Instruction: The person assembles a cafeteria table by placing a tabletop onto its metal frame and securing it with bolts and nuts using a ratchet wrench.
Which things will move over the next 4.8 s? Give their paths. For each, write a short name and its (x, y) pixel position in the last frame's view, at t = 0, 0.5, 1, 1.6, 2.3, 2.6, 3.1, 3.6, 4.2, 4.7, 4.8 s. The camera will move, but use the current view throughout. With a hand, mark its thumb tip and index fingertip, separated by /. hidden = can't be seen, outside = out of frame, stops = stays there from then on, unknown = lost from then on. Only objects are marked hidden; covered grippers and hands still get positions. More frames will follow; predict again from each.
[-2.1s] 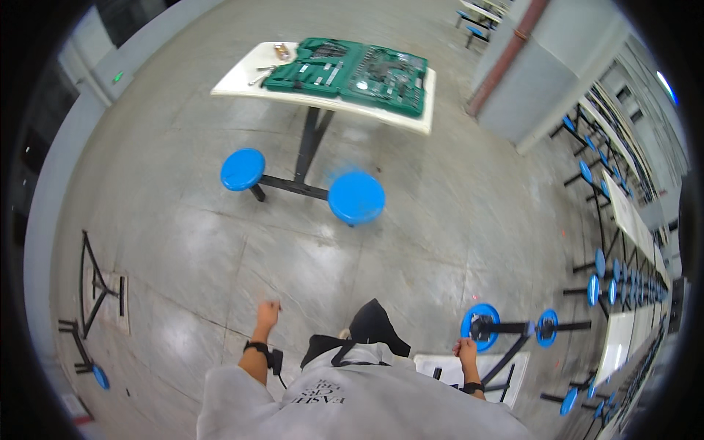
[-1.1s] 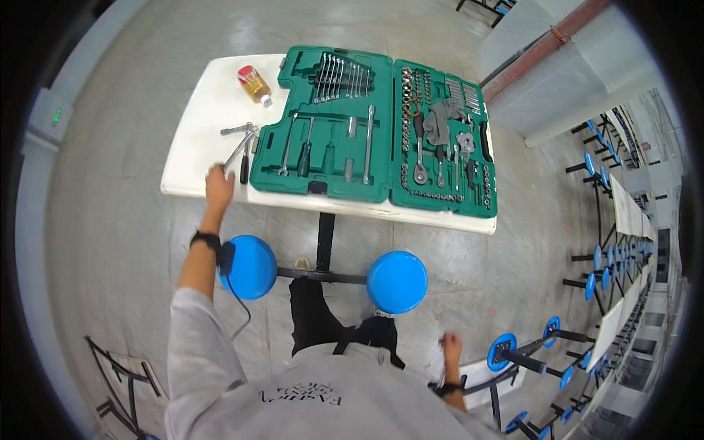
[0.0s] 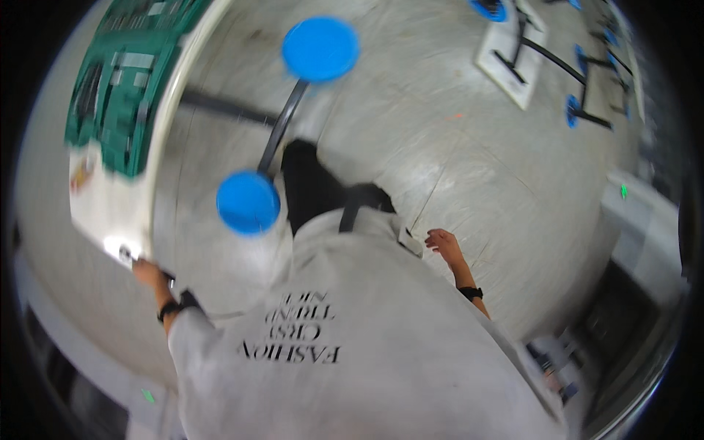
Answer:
ratchet wrench with socket extension and black grip: (143, 265) (271, 286) (491, 131) (607, 240) (614, 204) (615, 193) (616, 179) (629, 122) (630, 111) (624, 103) (622, 102)
silver combination wrench: hidden hidden hidden hidden (574, 147) (603, 159) (615, 146) (617, 122) (622, 111) (615, 107) (614, 106)
left hand: (139, 272)/(143, 274) (263, 277)/(263, 283) (470, 131)/(462, 139) (581, 234)/(577, 230) (565, 147)/(565, 142) (594, 160)/(595, 155) (611, 139)/(608, 133) (609, 115)/(609, 113) (614, 107)/(614, 107) (607, 109)/(603, 107) (606, 111)/(602, 107)
right hand: (432, 236)/(427, 238) (480, 279)/(476, 278) (514, 248)/(509, 249) (591, 241)/(591, 233) (554, 255)/(551, 259) (568, 250)/(565, 254) (609, 174)/(607, 176) (625, 124)/(621, 114) (623, 110)/(619, 106) (616, 105)/(614, 102) (615, 104)/(612, 100)

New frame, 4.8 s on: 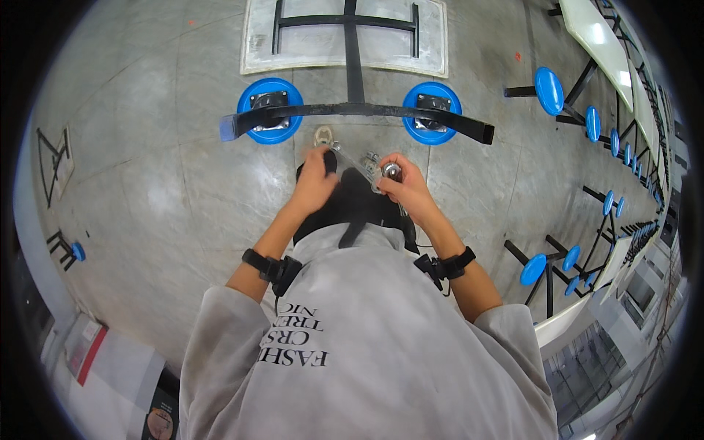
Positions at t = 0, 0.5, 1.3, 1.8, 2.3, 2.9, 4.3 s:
ratchet wrench with socket extension and black grip: (393, 180) (392, 174) (360, 199) (373, 185) (366, 176) (348, 143) (354, 134)
silver combination wrench: (352, 163) (330, 145) (320, 110) (320, 108) (316, 104) (316, 98) (321, 94)
left hand: (334, 171)/(328, 150) (349, 142)/(348, 136) (339, 109)/(342, 110) (338, 118)/(344, 109) (329, 115)/(342, 102) (333, 109)/(343, 98) (335, 110)/(347, 96)
right hand: (379, 183)/(381, 169) (385, 166)/(387, 159) (354, 196)/(357, 190) (367, 182)/(371, 176) (359, 172)/(361, 171) (341, 142)/(342, 142) (347, 133)/(353, 129)

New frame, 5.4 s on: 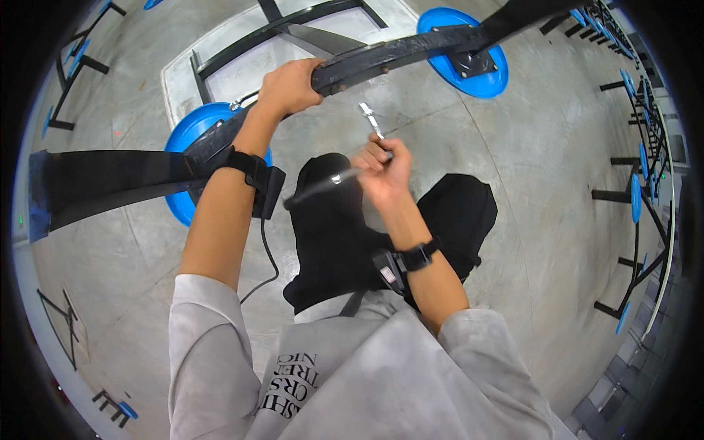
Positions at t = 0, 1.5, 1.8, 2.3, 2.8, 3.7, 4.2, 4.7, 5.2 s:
ratchet wrench with socket extension and black grip: (368, 165) (370, 136) (396, 166) (359, 158) (350, 151) (355, 153) (371, 139) (367, 152) (352, 155)
silver combination wrench: (273, 87) (261, 97) (266, 93) stops
left hand: (316, 96)/(322, 68) (307, 109)/(311, 76) (312, 100)/(319, 71) (313, 104)/(320, 71) (311, 101)/(320, 70) (312, 100)/(320, 71) (316, 98)/(322, 74) (311, 99)/(318, 70) (310, 100)/(320, 70)
right hand: (382, 142)/(378, 140) (355, 139)/(359, 127) (386, 165)/(389, 161) (369, 132)/(363, 130) (363, 128)/(356, 126) (362, 131)/(356, 130) (376, 118)/(371, 117) (373, 129)/(366, 127) (363, 130)/(355, 129)

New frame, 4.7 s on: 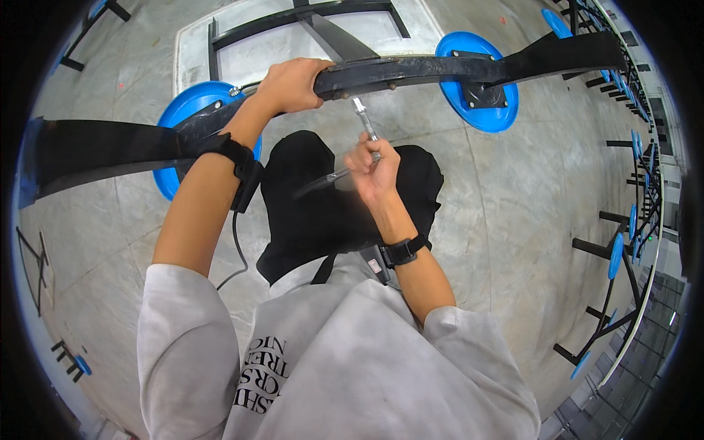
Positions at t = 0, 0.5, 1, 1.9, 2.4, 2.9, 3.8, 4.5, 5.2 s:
ratchet wrench with socket extension and black grip: (361, 163) (345, 163) (340, 159) (375, 140) (372, 173) (345, 162) (349, 153) (371, 138) (360, 169)
right hand: (371, 141)/(365, 138) (362, 140)/(354, 138) (356, 137)/(351, 135) (364, 145)/(372, 135) (392, 152)/(387, 150) (362, 140)/(356, 139) (352, 134)/(347, 132) (358, 143)/(365, 139) (388, 146)/(381, 144)

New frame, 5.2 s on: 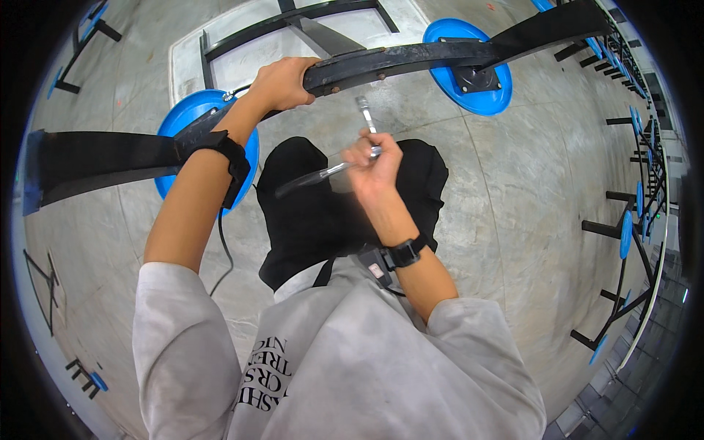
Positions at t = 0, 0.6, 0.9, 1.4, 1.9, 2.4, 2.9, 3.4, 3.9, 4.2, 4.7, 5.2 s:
ratchet wrench with socket extension and black grip: (356, 159) (337, 149) (337, 148) (338, 148) (344, 147) (393, 141) (346, 160) (333, 146) (378, 146) (373, 160) (397, 184) (448, 173)
silver combination wrench: (265, 80) (265, 79) (263, 79) (265, 81) (267, 79) (264, 82) (266, 80) (265, 81) (264, 82) (264, 81) (276, 66) (274, 46)
right hand: (382, 134)/(375, 133) (353, 126)/(348, 125) (355, 125)/(350, 124) (359, 121)/(352, 121) (356, 123)/(351, 124) (382, 139)/(384, 139) (359, 133)/(351, 136) (352, 120)/(346, 123) (369, 144)/(370, 142) (375, 134)/(367, 135) (405, 164)/(395, 161) (450, 156)/(440, 151)

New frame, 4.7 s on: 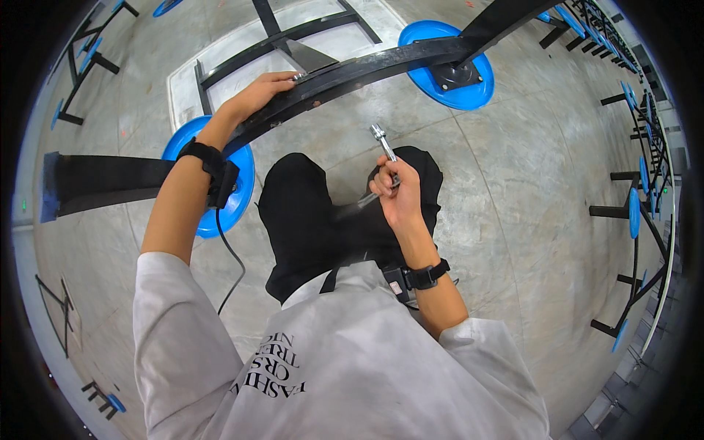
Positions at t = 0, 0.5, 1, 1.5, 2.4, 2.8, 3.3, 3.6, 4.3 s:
ratchet wrench with socket extension and black grip: (386, 186) (433, 168) (453, 123) (465, 79) (445, 34) (443, 32) (497, 162) (494, 179) (465, 177)
silver combination wrench: (264, 88) (259, 70) (295, 25) (379, 23) (415, 50) (391, 21) (393, 47) (395, 58) (392, 60)
left hand: (291, 85)/(300, 81) (290, 69)/(294, 61) (324, 33)/(327, 29) (387, 40)/(389, 39) (391, 49)/(382, 54) (387, 32)/(381, 33) (397, 55)/(378, 58) (399, 65)/(382, 65) (392, 66)/(377, 70)
right hand: (391, 165)/(382, 164) (432, 151)/(422, 147) (440, 120)/(432, 120) (443, 82)/(447, 80) (421, 34)/(431, 35) (418, 26)/(430, 30) (480, 160)/(490, 156) (477, 176)/(485, 174) (445, 173)/(448, 170)

